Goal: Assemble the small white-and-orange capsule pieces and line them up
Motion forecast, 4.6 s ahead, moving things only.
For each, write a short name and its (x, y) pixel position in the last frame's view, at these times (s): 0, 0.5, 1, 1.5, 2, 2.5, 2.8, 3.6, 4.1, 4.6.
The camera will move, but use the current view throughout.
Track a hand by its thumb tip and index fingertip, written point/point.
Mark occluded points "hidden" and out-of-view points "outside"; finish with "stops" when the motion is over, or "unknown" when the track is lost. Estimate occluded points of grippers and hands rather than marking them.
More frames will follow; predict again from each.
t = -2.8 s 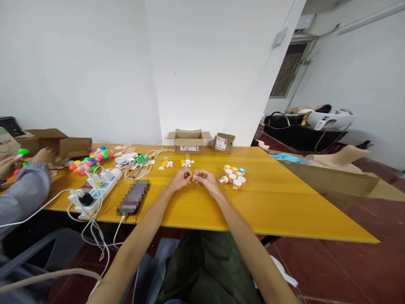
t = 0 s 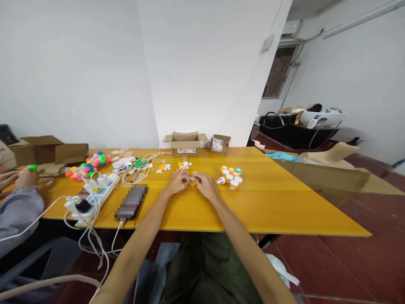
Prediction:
left hand: (188, 181)/(189, 185) (188, 181)/(189, 184) (185, 177)/(187, 180) (185, 177)/(187, 180) (185, 176)/(187, 179) (183, 177)/(185, 179) (184, 177)/(186, 180) (177, 179)/(180, 177) (175, 190)/(180, 190) (183, 208)/(189, 203)
right hand: (192, 179)/(190, 180) (192, 178)/(192, 181) (189, 185)/(189, 189) (190, 181)/(188, 185) (188, 182)/(188, 186) (188, 183)/(187, 186) (188, 182)/(188, 185) (197, 174)/(195, 178) (194, 179)/(190, 180) (196, 179)/(193, 180)

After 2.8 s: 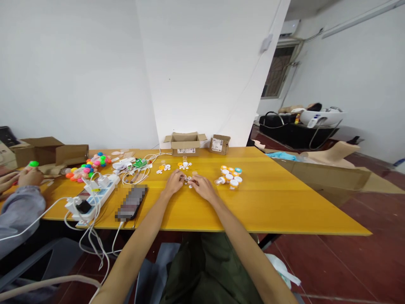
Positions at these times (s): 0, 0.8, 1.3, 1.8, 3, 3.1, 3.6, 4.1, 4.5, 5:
left hand: (184, 178)/(186, 180) (177, 180)/(180, 178) (175, 190)/(180, 190) (183, 208)/(189, 204) (140, 203)/(123, 193) (140, 203)/(124, 192) (138, 202)/(122, 191) (138, 202)/(122, 192) (139, 202)/(123, 192) (136, 204)/(120, 194)
right hand: (188, 182)/(188, 185) (197, 174)/(194, 178) (194, 180)/(190, 180) (196, 179)/(193, 181) (199, 178)/(197, 179) stops

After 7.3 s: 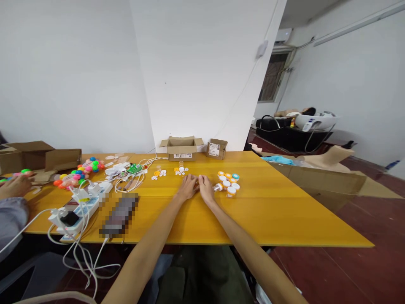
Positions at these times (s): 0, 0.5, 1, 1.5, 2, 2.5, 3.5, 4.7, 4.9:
left hand: (198, 186)/(199, 181) (200, 182)/(206, 179) (206, 174)/(207, 173) (207, 170)/(206, 168) (201, 161)/(202, 163) (190, 159)/(194, 160) (191, 163)/(194, 162) (191, 185)/(196, 182) (194, 186)/(198, 185)
right hand: (199, 175)/(196, 178) (202, 179)/(200, 178) (203, 180)/(201, 179) (202, 181)/(200, 179) (203, 181)/(200, 179) (201, 183)/(196, 181) (189, 186)/(190, 180) (207, 196)/(204, 185) (207, 194)/(201, 188)

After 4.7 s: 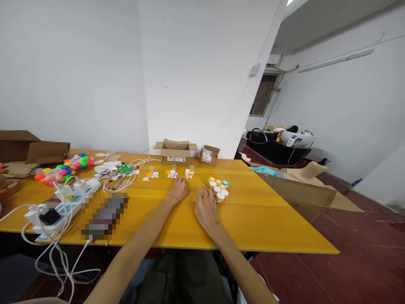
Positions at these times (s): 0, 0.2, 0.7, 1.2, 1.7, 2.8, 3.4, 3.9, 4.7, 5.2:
left hand: (182, 189)/(187, 186) (185, 190)/(189, 189) (183, 189)/(183, 187) (184, 188)/(181, 191) (185, 189)/(182, 188) (186, 194)/(183, 186) (185, 193)/(184, 187) (186, 191)/(183, 188) (186, 194)/(184, 183) (184, 193)/(184, 183)
right hand: (197, 201)/(195, 190) (197, 198)/(192, 192) (181, 191)/(179, 190) (178, 195)/(179, 192) stops

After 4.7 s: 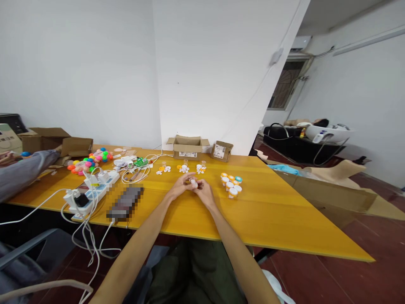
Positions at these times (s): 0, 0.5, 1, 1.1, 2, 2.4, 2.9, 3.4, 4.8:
clear plastic capsule cover: (188, 179) (187, 179) (185, 179) (184, 179) (179, 177) (180, 178) hidden hidden hidden
left hand: (197, 187)/(196, 177) (196, 186)/(196, 177) (195, 184)/(194, 177) (195, 184)/(194, 177) (182, 177)/(183, 175) (180, 181)/(182, 175) (191, 183)/(195, 181) (191, 185)/(194, 184) (189, 182)/(193, 182)

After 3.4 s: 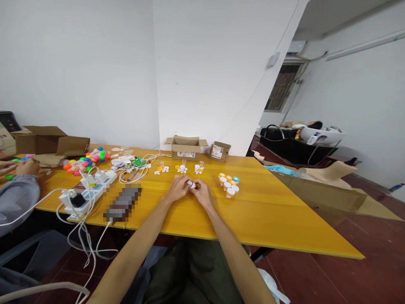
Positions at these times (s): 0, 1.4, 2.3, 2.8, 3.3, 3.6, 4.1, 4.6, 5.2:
small capsule with white insert: (192, 184) (190, 183) (186, 177) (192, 182) (193, 181) stops
left hand: (189, 185)/(192, 184) (187, 182)/(191, 182) (188, 178)/(190, 175) (196, 185)/(196, 182) (196, 184)/(197, 182) (197, 184)/(198, 181) (195, 184)/(197, 181) (196, 184)/(197, 181) (172, 170)/(174, 170)
right hand: (188, 187)/(189, 185) (187, 187)/(189, 186) (195, 181)/(194, 178) (194, 179)/(192, 186) (195, 178)/(194, 187) stops

